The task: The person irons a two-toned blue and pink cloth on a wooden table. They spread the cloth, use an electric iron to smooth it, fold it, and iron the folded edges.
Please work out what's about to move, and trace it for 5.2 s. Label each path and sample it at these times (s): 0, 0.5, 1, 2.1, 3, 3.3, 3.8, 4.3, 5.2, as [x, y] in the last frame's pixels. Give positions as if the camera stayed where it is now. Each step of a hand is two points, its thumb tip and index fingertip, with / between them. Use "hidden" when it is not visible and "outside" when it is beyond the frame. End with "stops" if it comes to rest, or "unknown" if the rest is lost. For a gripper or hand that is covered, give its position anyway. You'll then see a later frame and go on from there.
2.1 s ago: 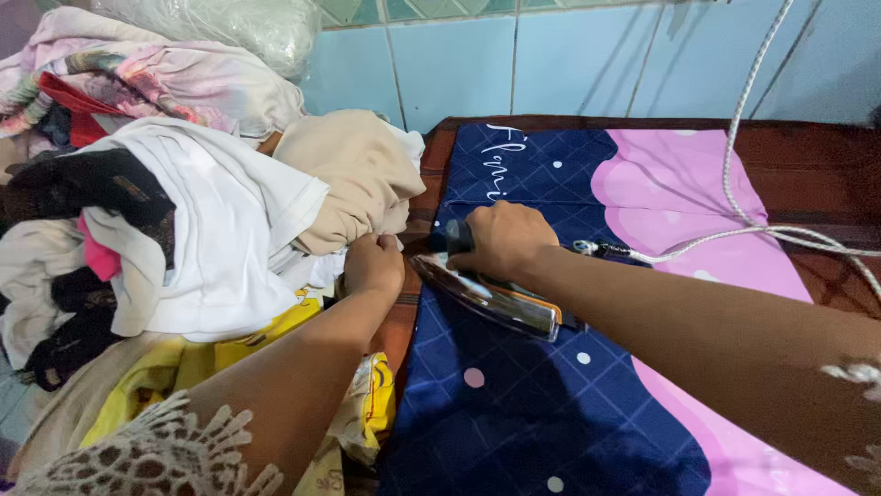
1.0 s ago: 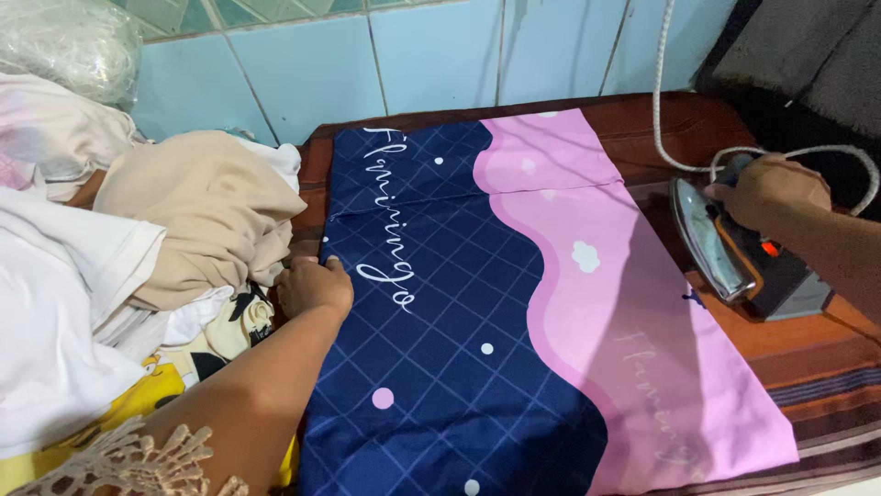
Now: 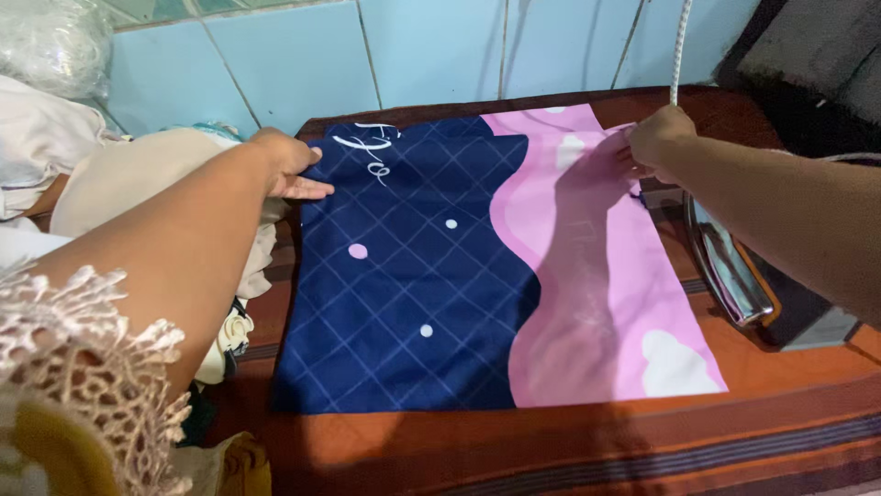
grey and orange electric iron: [764, 276] [764, 276] [764, 276] [686, 296] [686, 259] [640, 351] [604, 287] [540, 249] [449, 305]
left hand: [322, 156]/[310, 162] [323, 252]/[289, 274] [308, 320]/[263, 322] [506, 358]/[476, 294] [507, 357]/[475, 295] [507, 359]/[476, 295] [462, 332]/[426, 287] [341, 290]/[297, 295] [316, 289]/[301, 298]
right hand: [631, 141]/[641, 142] [659, 273]/[681, 290] [693, 311]/[697, 303] [627, 243]/[667, 255] [626, 215]/[667, 212] [586, 310]/[617, 305] [539, 269]/[573, 254] [480, 229]/[518, 211] [396, 304]/[415, 275]

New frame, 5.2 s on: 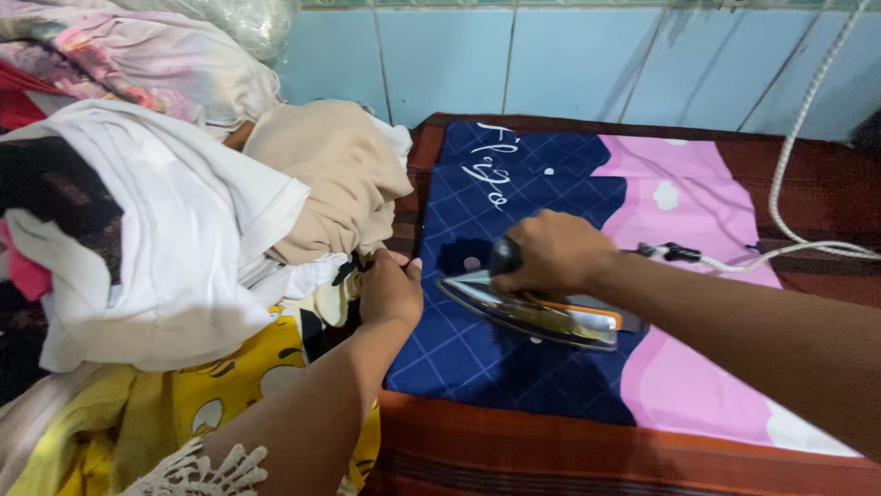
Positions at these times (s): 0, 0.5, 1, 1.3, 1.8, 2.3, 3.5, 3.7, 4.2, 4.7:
grey and orange electric iron: [544, 300] [495, 305] [505, 314] [477, 428] [457, 471] [642, 408] [692, 426] [824, 386] [615, 355] [681, 267]
left hand: [418, 260]/[402, 265] [406, 277]/[391, 272] [416, 306]/[385, 280] [375, 274]/[351, 270] [368, 260]/[352, 264] [414, 266]/[390, 263] [406, 253]/[384, 275] [403, 252]/[386, 276] [412, 259]/[396, 273] [408, 264]/[397, 272]
right hand: [501, 287]/[519, 265] [455, 286]/[484, 260] [463, 268]/[502, 248] [445, 382]/[474, 359] [409, 420]/[450, 392] [566, 355]/[599, 343] [608, 392]/[616, 374] [738, 317]/[786, 325] [553, 321]/[582, 305] [622, 223]/[672, 218]

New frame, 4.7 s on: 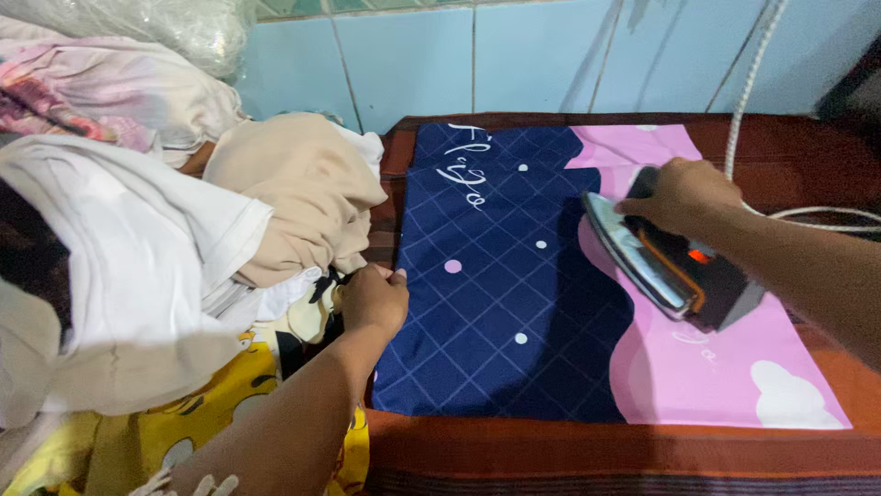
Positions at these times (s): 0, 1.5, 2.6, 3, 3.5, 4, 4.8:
blue and pink cloth: [578, 265] [578, 265] [578, 265] [576, 276] [609, 258] [632, 312] [625, 301]
grey and orange electric iron: [668, 258] [679, 339] outside outside stops
left hand: [401, 270]/[390, 278] [511, 293]/[503, 263] [445, 286]/[401, 257] [450, 276]/[397, 256] [485, 220]/[481, 243] [463, 282]/[454, 274] [497, 200]/[504, 182]
right hand: [609, 217]/[658, 209] [616, 289]/[658, 276] [813, 249]/outside [503, 418]/[538, 298] [687, 376]/[581, 337] [702, 366]/[738, 378] [529, 215]/[525, 199]

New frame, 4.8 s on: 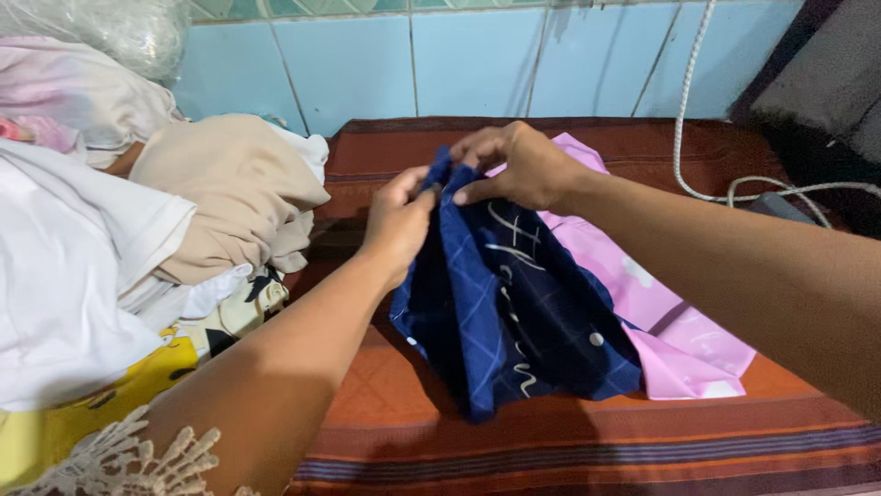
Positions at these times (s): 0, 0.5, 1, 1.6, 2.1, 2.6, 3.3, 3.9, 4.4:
blue and pink cloth: [557, 282] [563, 283] [607, 255] [589, 298] [553, 302] [502, 255] [517, 246] [557, 283] [572, 345]
left hand: [435, 192]/[442, 175] [479, 179]/[477, 190] [504, 177]/[515, 147] [480, 243]/[476, 246] [363, 185]/[373, 189] [386, 166]/[384, 168] [438, 237]/[450, 242] [458, 267]/[491, 289] [407, 329]/[409, 332]
right hand: [460, 203]/[456, 188] [488, 232]/[488, 201] [610, 107]/[598, 112] [663, 268]/[679, 259] [610, 226]/[598, 232] [625, 144]/[658, 148] [664, 218]/[677, 226] [734, 270]/[679, 292] [759, 356]/[722, 355]

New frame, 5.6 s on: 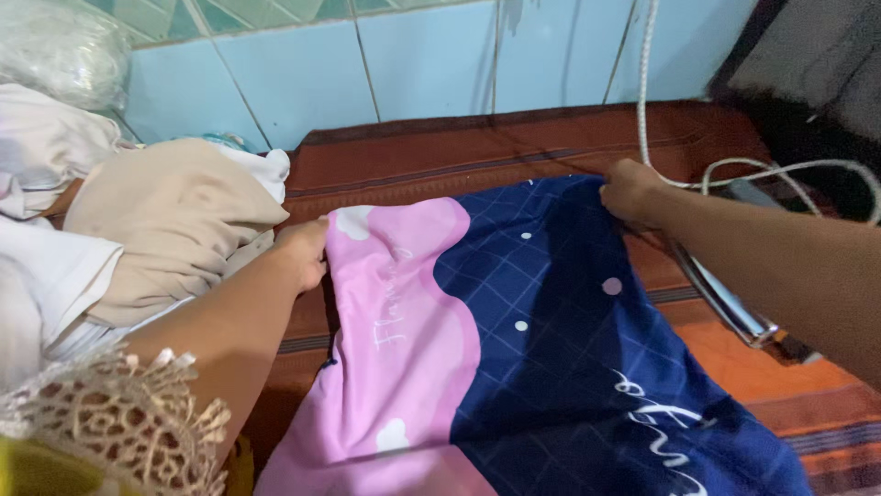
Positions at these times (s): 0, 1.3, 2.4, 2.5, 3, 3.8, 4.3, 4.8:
blue and pink cloth: [489, 351] [497, 328] [492, 336] stops
grey and orange electric iron: [750, 289] [750, 289] [750, 289] [736, 285] [637, 268] [580, 306] [655, 212] [537, 228]
left hand: [329, 217]/[338, 223] [325, 193]/[328, 218] [477, 339]/[438, 291] [495, 356]/[464, 300] [465, 313]/[456, 270] [437, 287]/[428, 251] [414, 249]/[387, 223] [343, 239]/[329, 248]
right hand: [605, 193]/[613, 199] [621, 169]/[636, 157] [666, 261]/[696, 231] [706, 229]/[763, 197] [601, 234]/[641, 227] [545, 270]/[582, 252] [605, 178]/[646, 171] [498, 208]/[529, 189]

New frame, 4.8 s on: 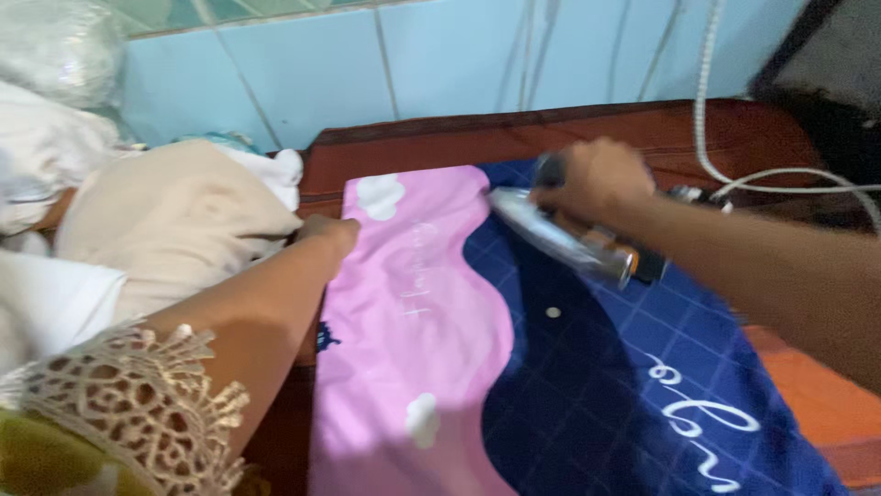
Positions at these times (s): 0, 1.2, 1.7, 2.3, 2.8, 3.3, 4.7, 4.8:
grey and orange electric iron: [578, 231] [479, 256] [463, 181] [481, 381] [447, 368] [438, 407] [631, 346] [702, 332]
left hand: [354, 236]/[339, 245] [356, 252]/[340, 262] [369, 274]/[361, 294] [332, 334]/[318, 347] [304, 376]/[284, 372] [275, 355]/[251, 330] [330, 313]/[267, 308] [334, 311]/[270, 306]
right hand: [534, 208]/[568, 187] [416, 250]/[444, 211] [394, 168]/[436, 137] [419, 389]/[460, 349] [379, 392]/[417, 341] [380, 435]/[413, 379] [589, 338]/[620, 313] [662, 309]/[702, 289]

